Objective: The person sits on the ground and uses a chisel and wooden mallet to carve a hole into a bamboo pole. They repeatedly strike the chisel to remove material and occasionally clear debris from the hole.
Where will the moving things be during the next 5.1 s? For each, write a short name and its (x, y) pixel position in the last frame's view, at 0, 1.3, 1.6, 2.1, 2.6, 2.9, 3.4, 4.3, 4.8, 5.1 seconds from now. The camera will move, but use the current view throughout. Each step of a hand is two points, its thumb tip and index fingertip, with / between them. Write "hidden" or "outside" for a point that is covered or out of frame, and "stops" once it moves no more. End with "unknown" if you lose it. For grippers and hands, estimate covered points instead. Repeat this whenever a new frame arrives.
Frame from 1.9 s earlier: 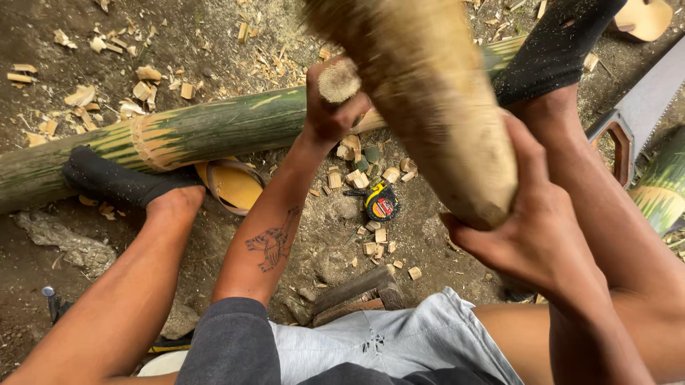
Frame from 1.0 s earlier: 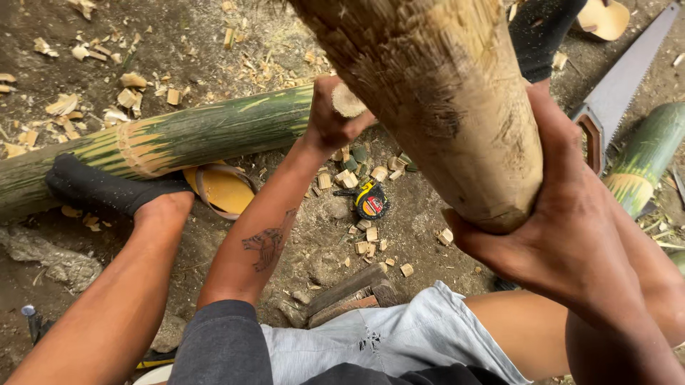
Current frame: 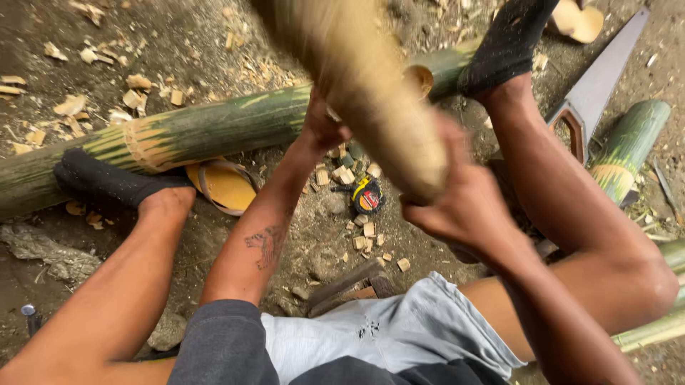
wooden log mallet: (359, 80) (387, 95) (381, 79) (511, 77) (471, 105) (348, 112) (409, 102) (399, 123) (504, 140) (387, 96)
wooden-handled chisel: (334, 113) (313, 47) (331, 114) (325, 112) (338, 117) (340, 105) (344, 83) (326, 72) (356, 140) (357, 122)
left hand: (358, 110)/(362, 92) (336, 25)/(334, 25) (360, 107)/(349, 99) (354, 122)/(351, 113) (360, 129)/(342, 99) (362, 122)/(352, 106) (373, 77)/(360, 61) (352, 53)/(337, 59) (381, 131)/(368, 128) (374, 112)/(368, 114)
right hand: (405, 199)/(444, 98) (373, 173)/(410, 135) (369, 166)/(404, 126) (431, 222)/(490, 153) (389, 244)/(453, 181) (379, 220)/(409, 152) (391, 214)/(432, 157) (388, 228)/(430, 174) (424, 232)/(458, 197) (391, 215)/(432, 163)

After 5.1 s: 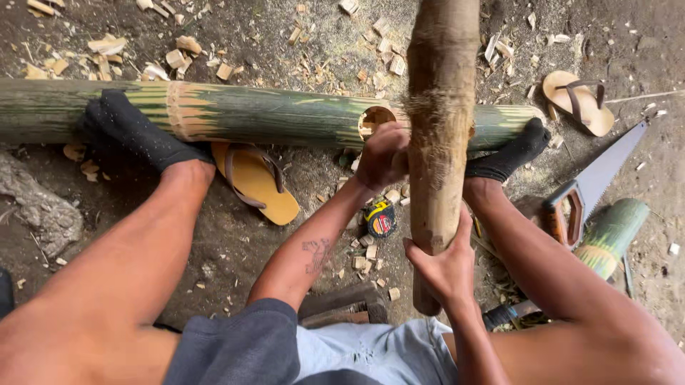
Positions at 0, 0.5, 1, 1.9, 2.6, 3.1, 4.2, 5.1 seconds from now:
wooden log mallet: (439, 139) (481, 143) (450, 143) (458, 168) (448, 90) stops
wooden-handled chisel: (394, 153) (410, 137) (397, 158) (393, 166) (338, 81) (318, 100) (323, 92) (322, 95)
left hand: (413, 148)/(407, 148) (432, 139)/(424, 131) (419, 140)/(414, 138) (402, 162)/(401, 155) (359, 71)/(357, 56) (353, 98)/(343, 81) (354, 105)/(349, 80) (345, 106)/(348, 78)
right hand: (411, 250)/(461, 212) (422, 258)/(467, 225) (410, 245)/(460, 210) (408, 253)/(446, 224) (384, 136)/(373, 132) (387, 108)/(384, 106) (360, 139)/(358, 139) (361, 131)/(364, 120)

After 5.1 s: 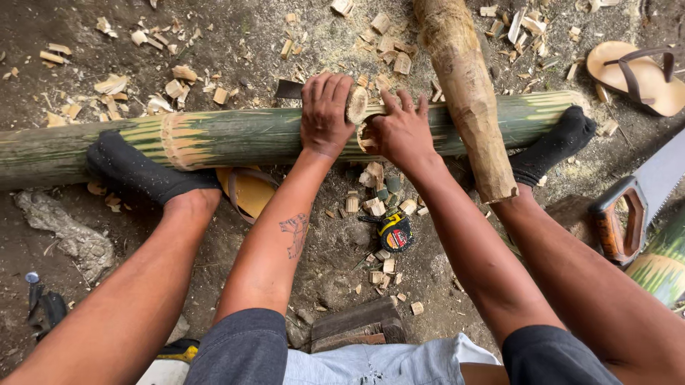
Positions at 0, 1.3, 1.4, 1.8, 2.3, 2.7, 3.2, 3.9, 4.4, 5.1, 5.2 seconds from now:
wooden log mallet: (467, 88) (467, 88) (467, 88) (467, 88) (467, 88) (467, 88) (444, 78) (474, 121) (563, 124) (432, 93) (409, 99)
wooden-handled chisel: (326, 98) (324, 101) (326, 96) (324, 95) (323, 92) (327, 96) (323, 86) (375, 82) (383, 91) (386, 96) (380, 110)
left hand: (353, 106)/(351, 78) (356, 98)/(347, 74) (356, 97)/(346, 74) (356, 98)/(346, 74) (356, 98)/(346, 77) (354, 101)/(348, 76) (355, 71)/(324, 53) (402, 79)/(402, 66) (404, 78)/(401, 85) (408, 86)/(407, 83) (407, 96)/(405, 97)
right hand: (370, 133)/(373, 120) (374, 148)/(374, 136) (374, 146)/(379, 138) (387, 112)/(385, 116) (368, 144)/(375, 131) (376, 144)/(378, 130) (427, 106)/(471, 58) (430, 199)/(508, 105) (487, 190)/(631, 76) (446, 178)/(487, 74) (434, 180)/(461, 87)

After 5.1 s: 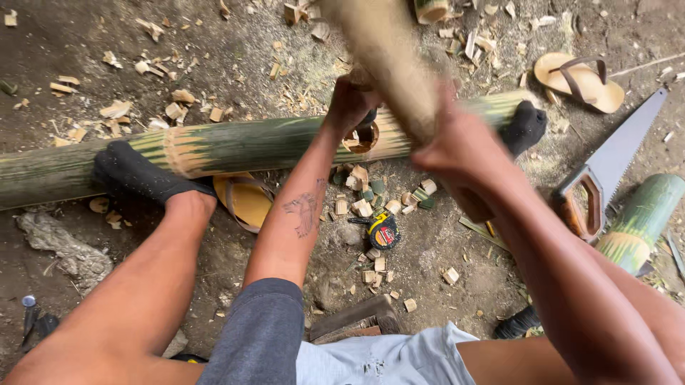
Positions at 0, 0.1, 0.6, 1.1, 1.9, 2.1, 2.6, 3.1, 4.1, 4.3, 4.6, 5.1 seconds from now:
wooden log mallet: (401, 75) (383, 82) (453, 98) (543, 72) (442, 89) (504, 72) (440, 87) (510, 90) (493, 97) (483, 102) (483, 97) (509, 65)
wooden-handled chisel: (362, 102) (358, 113) (370, 102) (351, 91) (345, 95) (361, 91) (356, 145) (361, 97) (358, 93) (365, 105) (359, 92) (367, 80)
left hand: (380, 90)/(378, 88) (380, 99)/(378, 101) (384, 99)/(381, 90) (369, 82)/(369, 89) (359, 82)/(358, 82) (377, 84)/(377, 88) (378, 137)/(366, 129) (382, 91)/(379, 95) (380, 91)/(379, 94) (387, 95)/(385, 90) (378, 86)/(377, 91) (385, 81)/(384, 78)
right hand: (423, 150)/(443, 58) (413, 153)/(424, 72) (429, 172)/(480, 85) (481, 136)/(573, 23) (432, 147)/(479, 47) (445, 123)/(529, 6) (430, 154)/(474, 50) (444, 141)/(540, 24) (447, 167)/(533, 45) (439, 164)/(524, 37) (450, 164)/(532, 52) (449, 143)/(481, 30)

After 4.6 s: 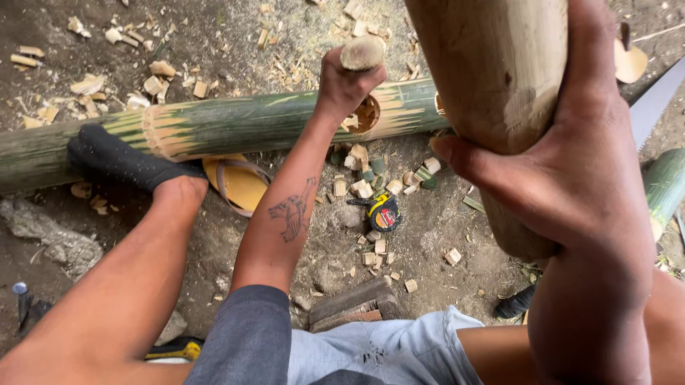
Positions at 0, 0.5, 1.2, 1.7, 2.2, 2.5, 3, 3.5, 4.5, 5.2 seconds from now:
wooden log mallet: (495, 75) (524, 39) (461, 69) (441, 56) (437, 64) (452, 87) (515, 82) (447, 67) (515, 89) (426, 59)
wooden-handled chisel: (359, 71) (368, 58) (333, 79) (363, 85) (371, 65) (380, 132) (363, 74) (371, 62) (355, 68) (359, 56)
left hand: (379, 64)/(377, 70) (387, 59)/(386, 56) (348, 63)/(348, 65) (386, 74)/(385, 72) (389, 64)/(386, 62) (388, 117)/(385, 106) (381, 66)/(379, 69) (391, 63)/(389, 65) (372, 65)/(372, 66) (375, 49)/(376, 55)
right hand: (453, 151)/(556, 21) (453, 128)/outside (436, 144)/(504, 11) (432, 137)/(500, 6) (428, 129)/(479, 17) (438, 153)/(492, 62) (460, 159)/(580, 19) (443, 141)/(500, 33) (468, 164)/(563, 42) (412, 115)/outside

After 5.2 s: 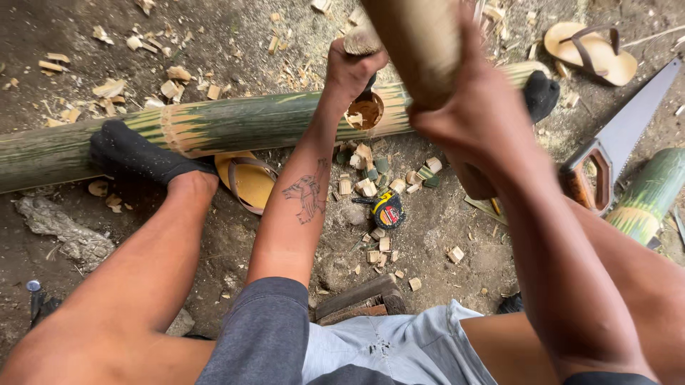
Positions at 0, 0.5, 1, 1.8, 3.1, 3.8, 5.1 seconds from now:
wooden log mallet: (428, 53) (492, 44) (450, 86) (419, 85) (457, 92) (427, 89) (456, 126)
wooden-handled chisel: (363, 61) (365, 70) (373, 127) (383, 149) (345, 108) (396, 135) (378, 159)
left hand: (378, 54)/(379, 59) (384, 64)/(381, 63) (395, 130)/(390, 122) (396, 137)/(391, 125) (368, 108)/(365, 99) (402, 126)/(397, 118) (399, 152)/(386, 145)
right hand: (415, 107)/outside (429, 135)/(463, 37) (431, 157)/(490, 38) (423, 150)/(457, 68) (447, 168)/(504, 60) (432, 159)/(469, 87) (432, 224)/(474, 168)

